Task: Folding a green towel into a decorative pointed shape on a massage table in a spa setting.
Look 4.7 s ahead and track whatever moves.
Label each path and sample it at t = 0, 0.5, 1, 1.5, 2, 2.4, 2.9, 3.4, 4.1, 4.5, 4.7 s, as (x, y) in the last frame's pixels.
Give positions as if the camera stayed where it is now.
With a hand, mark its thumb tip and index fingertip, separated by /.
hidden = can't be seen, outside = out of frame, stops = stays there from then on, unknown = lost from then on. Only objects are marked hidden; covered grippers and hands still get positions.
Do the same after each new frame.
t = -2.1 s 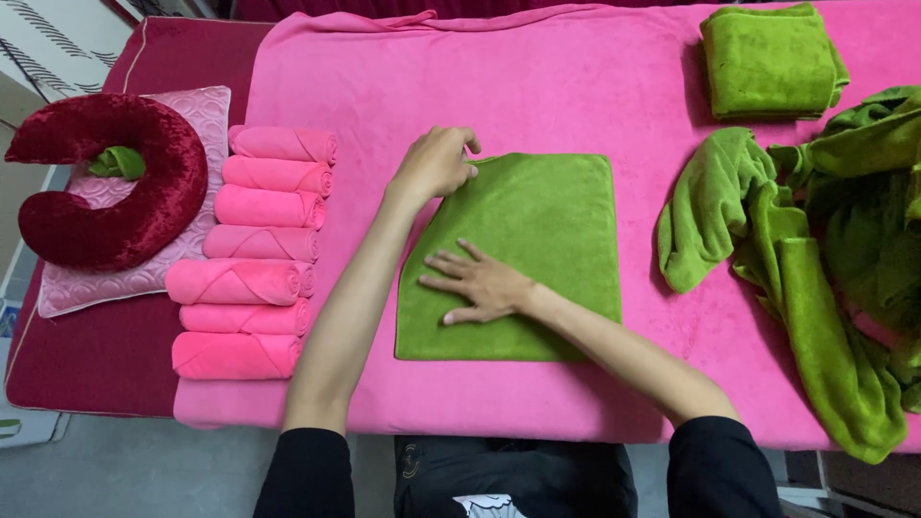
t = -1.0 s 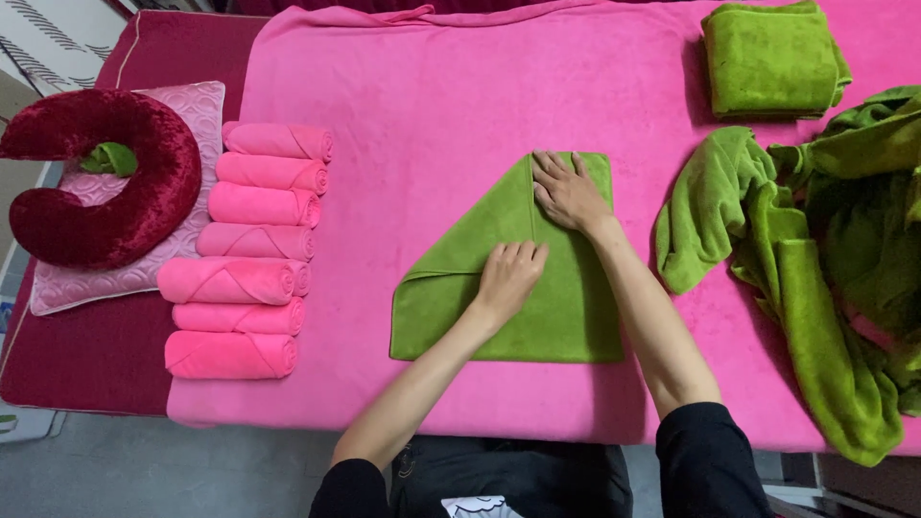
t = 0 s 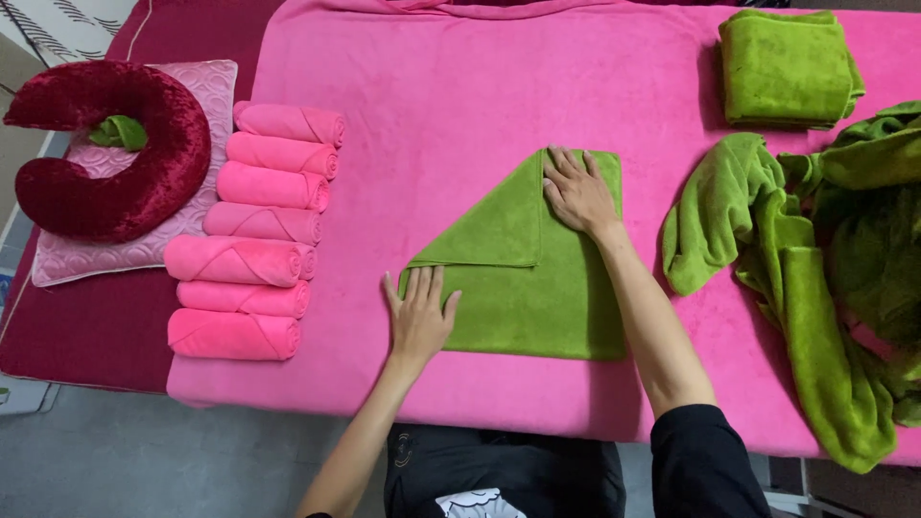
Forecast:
left hand: (459, 291)/(440, 268) (448, 300)/(432, 270) (533, 277)/(527, 257) (531, 264)/(530, 258) (531, 267)/(530, 262) (539, 266)/(531, 256) (519, 220)/(505, 190) (515, 227)/(497, 197) (443, 264)/(423, 237) (409, 267)/(419, 251) (404, 268)/(418, 257)
right hand: (542, 181)/(539, 163) (543, 181)/(540, 163) (545, 180)/(542, 159) (546, 178)/(544, 159) (546, 178)/(543, 159) (554, 170)/(551, 147) (512, 194)/(509, 166) (508, 194)/(518, 160) (503, 199)/(528, 157) stops

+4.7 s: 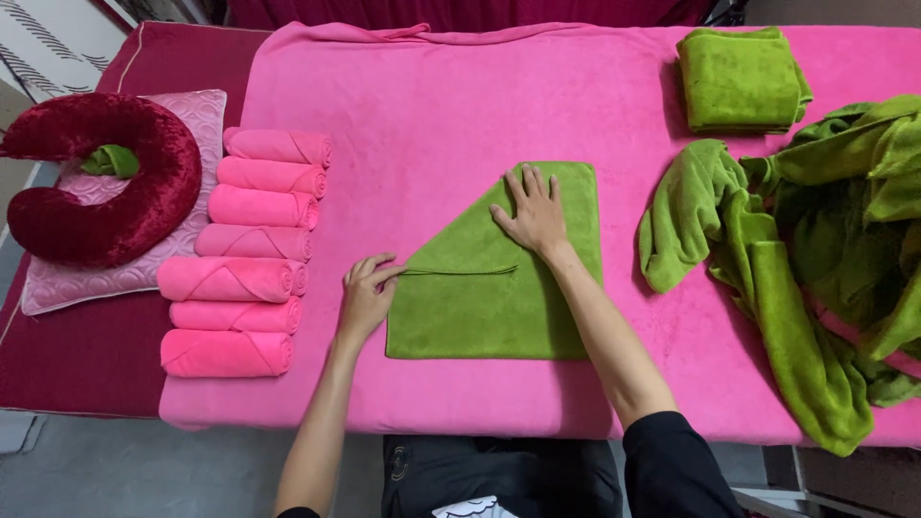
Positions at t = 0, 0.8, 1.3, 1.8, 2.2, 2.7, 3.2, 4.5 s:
left hand: (394, 281)/(406, 269) (396, 284)/(406, 270) (513, 278)/(506, 250) (549, 285)/(542, 259) (601, 252)/(599, 232) (563, 316)/(568, 290) (514, 322)/(520, 296) (550, 240)/(549, 211)
right hand: (488, 207)/(505, 171) (512, 196)/(517, 173) (594, 365)/(588, 338) (600, 355)/(591, 342) (602, 353)/(597, 336) (605, 341)/(594, 327) (606, 337)/(595, 325) (600, 328)/(585, 315)

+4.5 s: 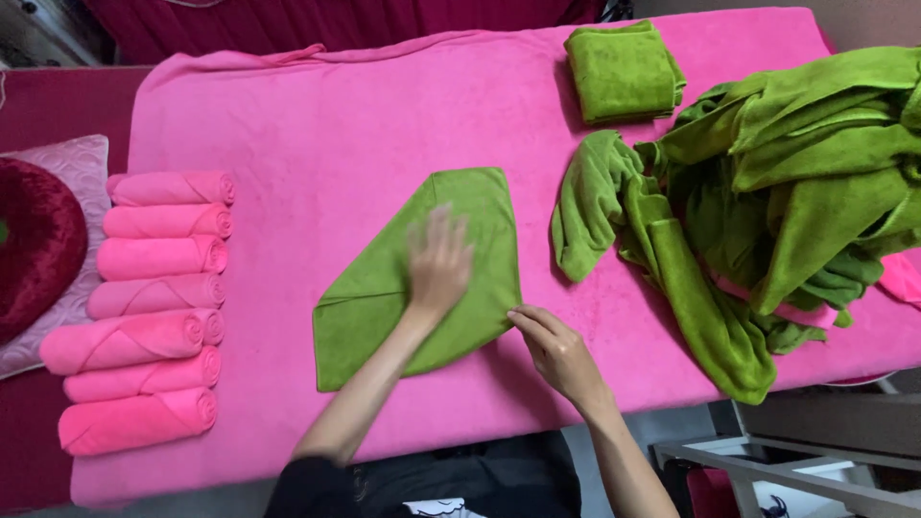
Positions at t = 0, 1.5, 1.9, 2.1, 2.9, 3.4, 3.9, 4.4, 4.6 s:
left hand: (469, 247)/(463, 218) (526, 201)/(525, 178) (451, 254)/(448, 228) (426, 320)/(424, 292) (527, 213)/(524, 185) (413, 253)/(411, 241) (391, 331)/(386, 315) (409, 370)/(399, 346) (411, 374)/(405, 351)
right hand: (523, 328)/(507, 318) (520, 311)/(499, 301) (518, 314)/(500, 304) (518, 311)/(498, 303) (515, 309)/(498, 302) (472, 285)/(454, 283) (394, 243)/(387, 241) (381, 253)/(370, 239) (380, 251)/(370, 239)

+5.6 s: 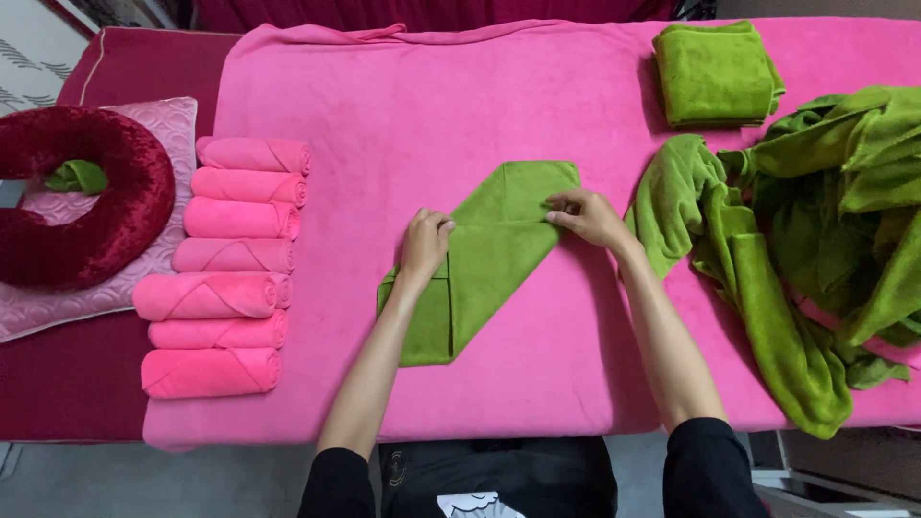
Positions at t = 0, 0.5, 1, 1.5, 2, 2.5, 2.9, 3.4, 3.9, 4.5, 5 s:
left hand: (451, 224)/(451, 223) (450, 225)/(450, 232) (451, 225)/(449, 228) (456, 222)/(459, 208) (509, 251)/(495, 222) (497, 268)/(481, 236) (484, 380)/(462, 346) (479, 362)/(465, 319) (452, 324)/(452, 312) (448, 345)/(452, 334) (445, 340)/(452, 329)
right hand: (548, 219)/(546, 201) (560, 214)/(561, 192) (519, 261)/(511, 236) (543, 244)/(540, 217) (542, 239)/(546, 211) (515, 267)/(507, 237) (510, 292)/(491, 261) (523, 276)/(490, 265) (519, 277)/(490, 256) (512, 266)/(497, 259) (519, 274)/(493, 246)

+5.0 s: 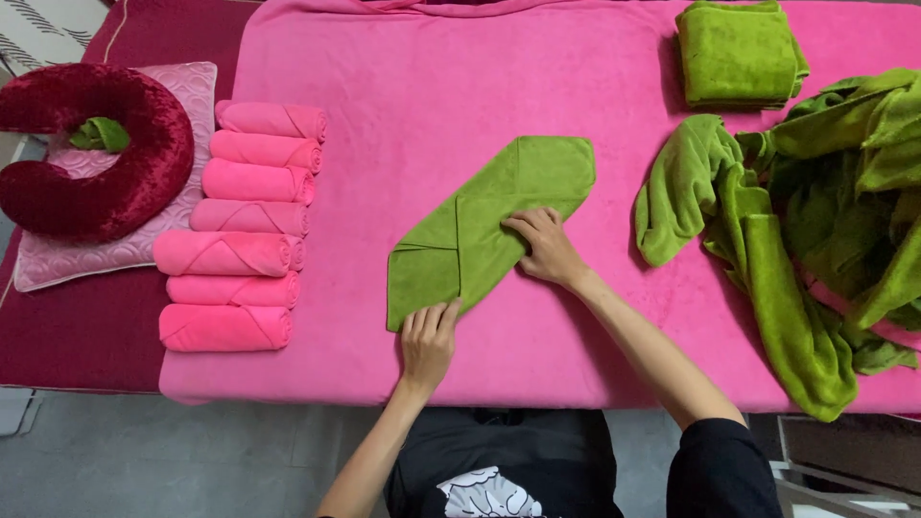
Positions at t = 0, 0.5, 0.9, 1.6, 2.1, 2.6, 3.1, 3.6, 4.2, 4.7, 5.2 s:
green square towel: (485, 230) (490, 214) (423, 246) (500, 252) (508, 233) (507, 237) stops
left hand: (451, 315)/(458, 304) (405, 288)/(422, 277) (390, 105)/(405, 109) (531, 129)/(521, 125) (472, 259)/(453, 247) (480, 311)/(467, 282) (488, 334)/(466, 309) (494, 352)/(474, 325) (518, 269)/(513, 240) stops
right hand: (528, 254)/(503, 225) (512, 228)/(493, 217) (468, 253)/(466, 250) (522, 234)/(520, 239) (540, 278)/(561, 238) (548, 307)/(556, 284) (541, 330)/(546, 311) (538, 341)/(541, 328) (527, 272)/(531, 245) (522, 273)/(529, 247) (519, 272)/(516, 255)

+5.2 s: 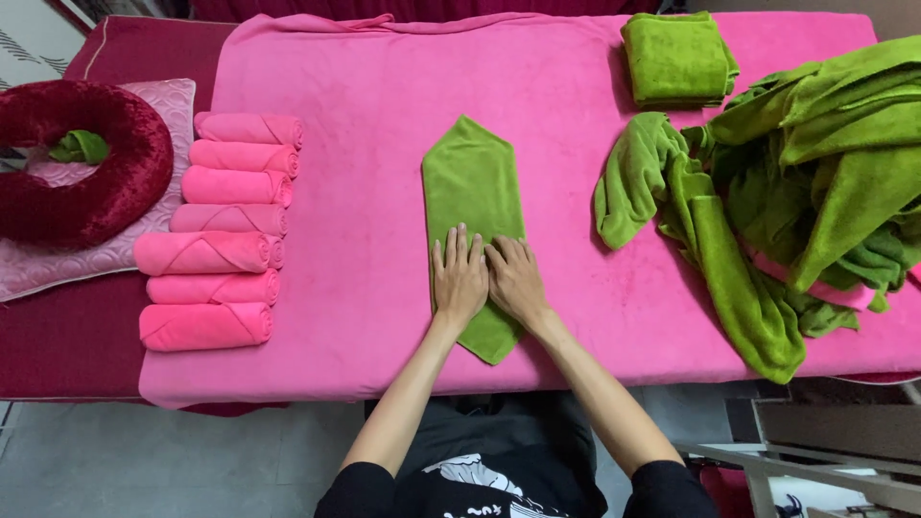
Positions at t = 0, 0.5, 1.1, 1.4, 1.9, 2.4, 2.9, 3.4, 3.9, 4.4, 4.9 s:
left hand: (483, 259)/(478, 236) (477, 233)/(474, 213) (476, 228)/(470, 198) (474, 223)/(467, 191) (472, 209)/(468, 182) (469, 195)/(468, 176) (474, 166)/(471, 148) (469, 151)/(470, 129) (470, 143)/(469, 120) stops
right hand: (489, 264)/(485, 248) (483, 239)/(480, 227) (481, 224)/(481, 201) (475, 213)/(478, 194) (473, 199)/(474, 180) (478, 193)/(474, 178) (475, 189)/(476, 172) (474, 158)/(474, 140) (475, 152)/(471, 132) (474, 153)/(470, 131) (471, 140)/(469, 136)

